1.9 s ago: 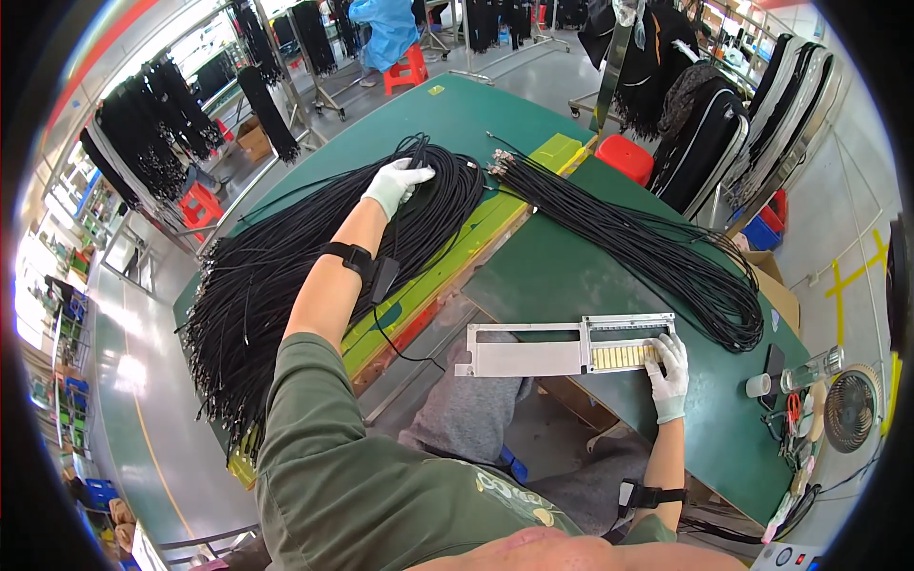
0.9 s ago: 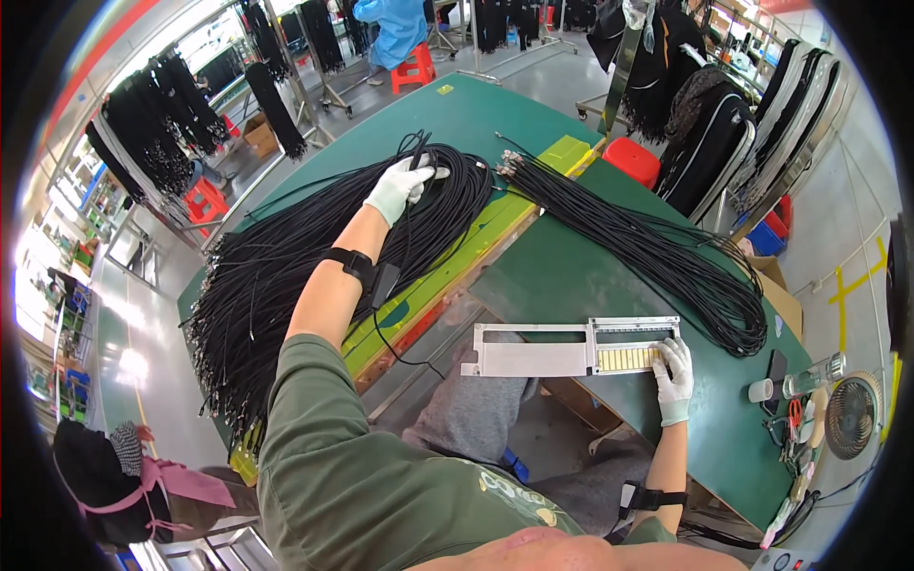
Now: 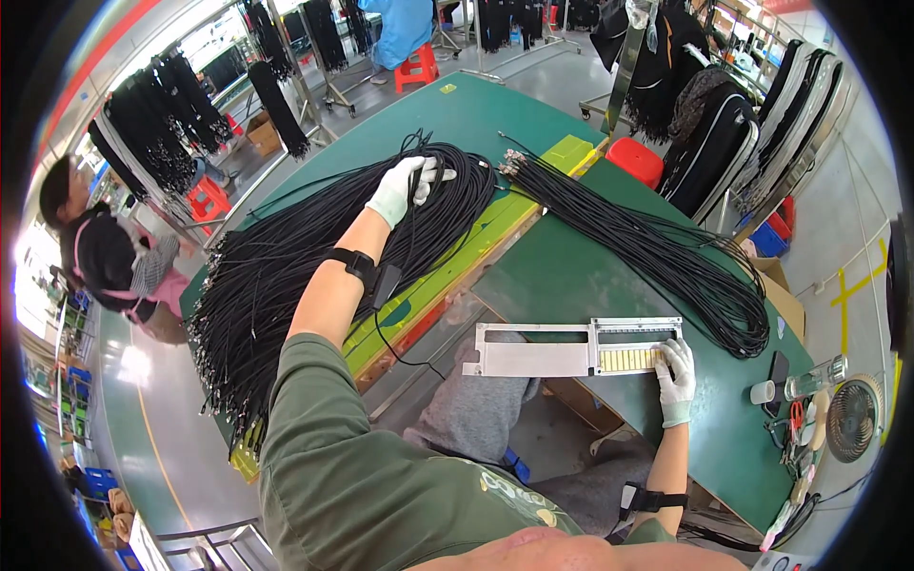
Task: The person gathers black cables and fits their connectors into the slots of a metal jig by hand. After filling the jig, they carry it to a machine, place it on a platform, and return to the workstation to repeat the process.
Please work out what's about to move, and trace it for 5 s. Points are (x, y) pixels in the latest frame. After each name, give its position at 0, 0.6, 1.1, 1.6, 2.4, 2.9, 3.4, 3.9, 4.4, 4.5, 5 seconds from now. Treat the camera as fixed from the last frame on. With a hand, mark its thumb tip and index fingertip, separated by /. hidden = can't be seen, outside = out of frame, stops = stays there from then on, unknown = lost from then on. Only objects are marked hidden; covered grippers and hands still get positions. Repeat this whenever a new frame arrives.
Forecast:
small bunch of black cables: hidden hidden (334, 256) (331, 310) (387, 236) (474, 344) (546, 393) (579, 375) (685, 420) (684, 414) (696, 434)
left hand: (420, 157)/(438, 164) (421, 158)/(435, 164) (443, 211)/(446, 207) (456, 368)/(455, 335) (225, 232)/(224, 213) (281, 307)/(284, 271) (454, 361)/(462, 305) (389, 282)/(391, 268) (636, 353)/(633, 346) (637, 357)/(633, 349) (637, 342)/(657, 316)
right hand: (658, 365)/(662, 349) (657, 366)/(662, 349) (694, 349)/(693, 328) (499, 263)/(471, 279) (758, 271)/(736, 272) (733, 302)/(707, 308) (788, 467)/(763, 460) (781, 435)/(778, 432) (781, 464)/(796, 463) (732, 423)/(764, 404) (658, 375)/(670, 360)

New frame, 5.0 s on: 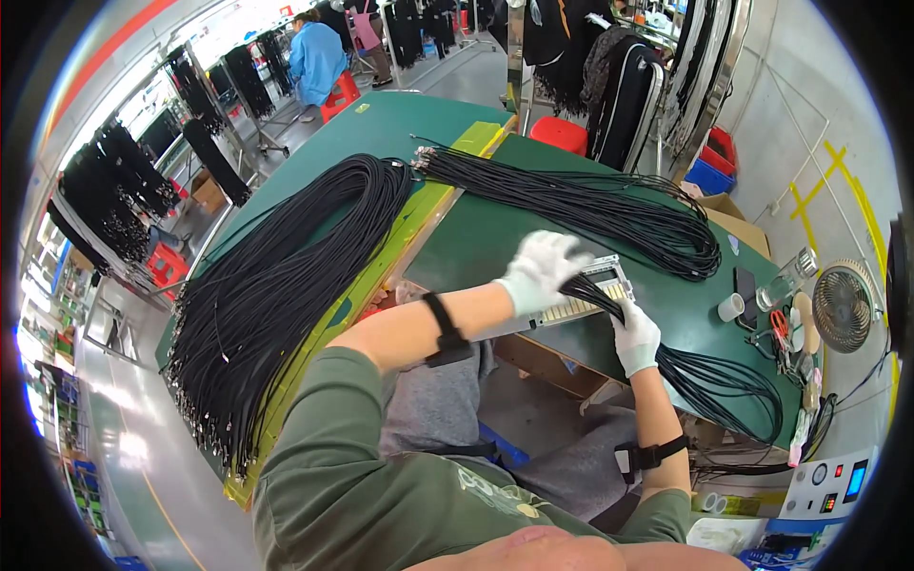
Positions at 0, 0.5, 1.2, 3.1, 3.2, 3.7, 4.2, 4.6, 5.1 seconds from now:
metal slotted jig: (540, 311) (515, 315) (522, 320) (501, 309) (501, 309) (528, 322) stops
small bunch of black cables: (668, 363) (675, 360) (673, 354) (685, 341) (686, 341) (681, 348) (669, 335) stops
left hand: (574, 287)/(585, 256) (489, 325)/(487, 294) (545, 295)/(561, 237) (490, 279)/(479, 243) (505, 291)/(497, 247) (532, 329)/(518, 253) (532, 321)/(525, 269) (532, 299)/(523, 292) (506, 297)/(502, 294)
right hand: (613, 317)/(619, 300) (613, 310)/(619, 298) (593, 314)/(598, 302) (559, 300)/(568, 288) (558, 304)/(568, 289) (580, 295)/(584, 284) (585, 300)/(590, 297) (570, 309)/(573, 302) (568, 321)/(572, 316)

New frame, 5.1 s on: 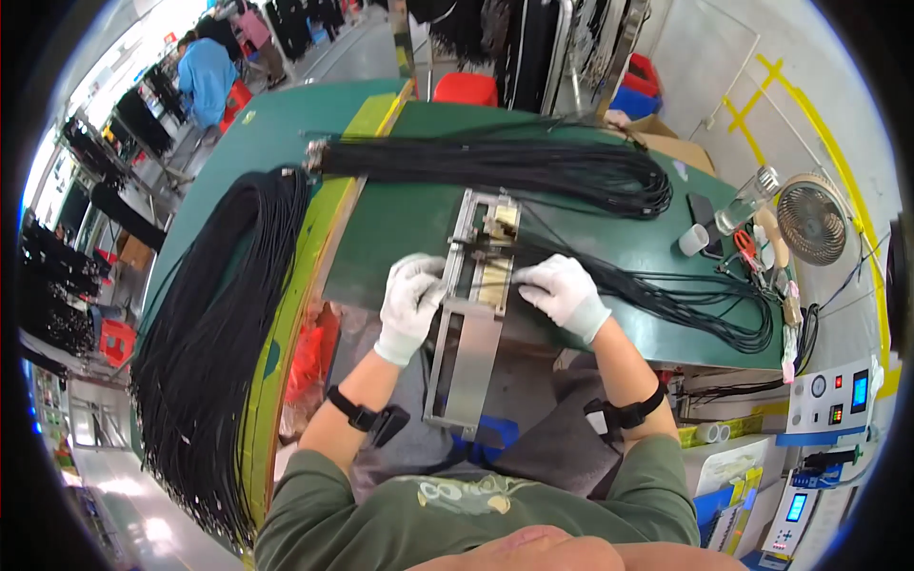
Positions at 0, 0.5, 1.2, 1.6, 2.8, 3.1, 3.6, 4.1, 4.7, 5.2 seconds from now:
small bunch of black cables: (640, 290) (640, 290) (640, 290) (640, 290) (640, 290) (630, 288) (631, 287) (594, 288) stops
left hand: (443, 288)/(438, 286) (443, 280)/(441, 270) (488, 315)/(488, 294) (468, 290)/(456, 283) (454, 280)/(452, 270) (485, 309)/(487, 288) (485, 301)/(489, 285) (484, 288)/(469, 282) (442, 266)/(436, 257) (463, 276)/(457, 266)
right hand: (520, 295)/(523, 288) (524, 299)/(527, 295) (520, 283)/(525, 275) (507, 297)/(512, 285) (518, 299)/(525, 297) (527, 258)/(536, 246) (533, 257)/(536, 247) (490, 297)/(495, 285) (515, 278)/(517, 272) (509, 283)/(512, 275)

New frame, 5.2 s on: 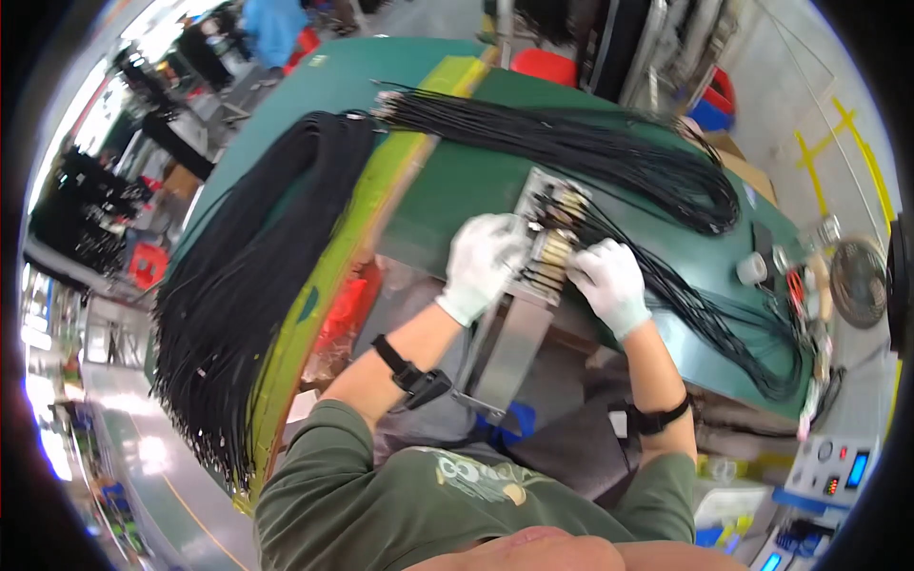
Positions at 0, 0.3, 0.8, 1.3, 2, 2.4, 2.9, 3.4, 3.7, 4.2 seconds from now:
left hand: (526, 256)/(522, 244) (549, 283)/(550, 267) (542, 261)/(534, 253) (539, 271)/(536, 262) (505, 236)/(504, 228) (508, 239)/(507, 230) (511, 239)/(509, 231) (519, 244)/(518, 236) (547, 279)/(551, 261) (547, 273)/(552, 261)
right hand: (570, 272)/(575, 265) (584, 254)/(592, 250) (576, 267)/(580, 259) (546, 281)/(552, 268) (576, 264)/(581, 262) stops

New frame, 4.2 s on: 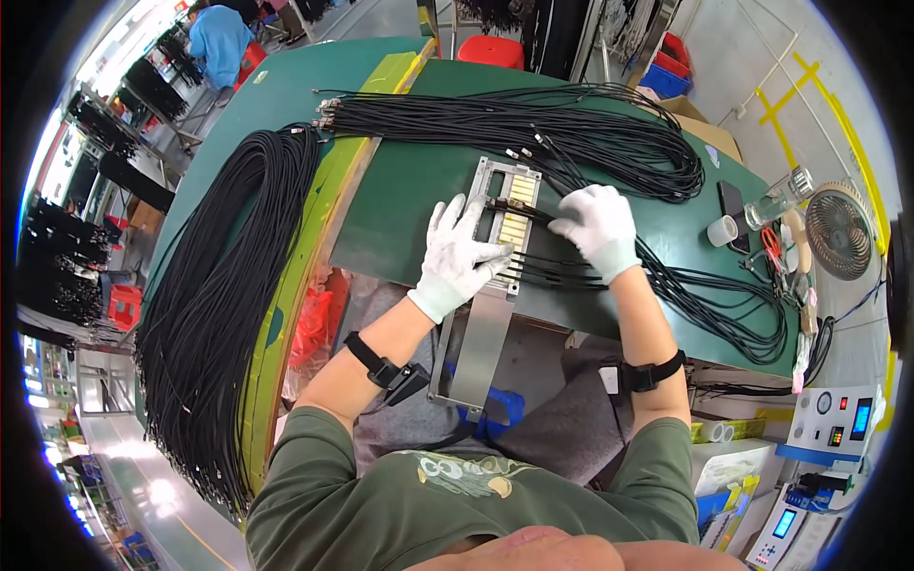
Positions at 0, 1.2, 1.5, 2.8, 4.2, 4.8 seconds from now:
left hand: (505, 262)/(508, 249) (460, 221)/(459, 214) (462, 223)/(459, 213) (494, 245)/(483, 237) (503, 244)/(504, 223) (470, 213)/(462, 204)
right hand: (564, 215)/(573, 204) (544, 244)/(549, 244) (551, 245)/(557, 245) (502, 259)/(505, 242) (530, 238)/(539, 236) (551, 231)/(557, 227)

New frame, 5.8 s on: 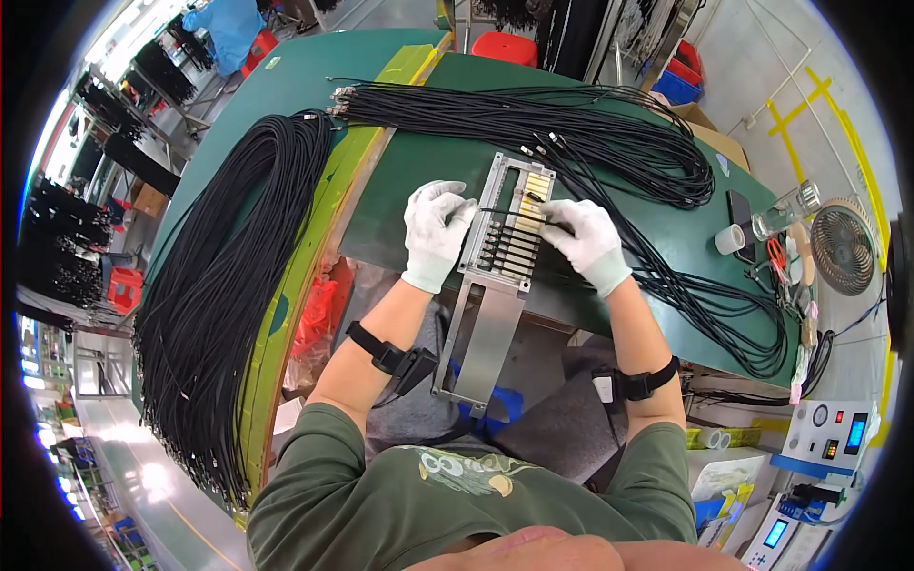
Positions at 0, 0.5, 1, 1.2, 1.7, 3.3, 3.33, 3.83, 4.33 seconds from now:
left hand: (469, 210)/(463, 204) (472, 208)/(470, 203) (475, 211)/(473, 205) (477, 211)/(475, 205) (516, 243)/(520, 225) (497, 224)/(497, 212) (502, 226)/(502, 213) (527, 256)/(530, 243) (515, 235)/(505, 229)
right hand: (544, 227)/(547, 221) (562, 225)/(566, 226) (565, 220)/(568, 219) (562, 222)/(566, 220) (563, 214)/(570, 212) (563, 246)/(567, 241) (562, 247)/(566, 241) (584, 211)/(590, 208) (534, 248)/(542, 238)

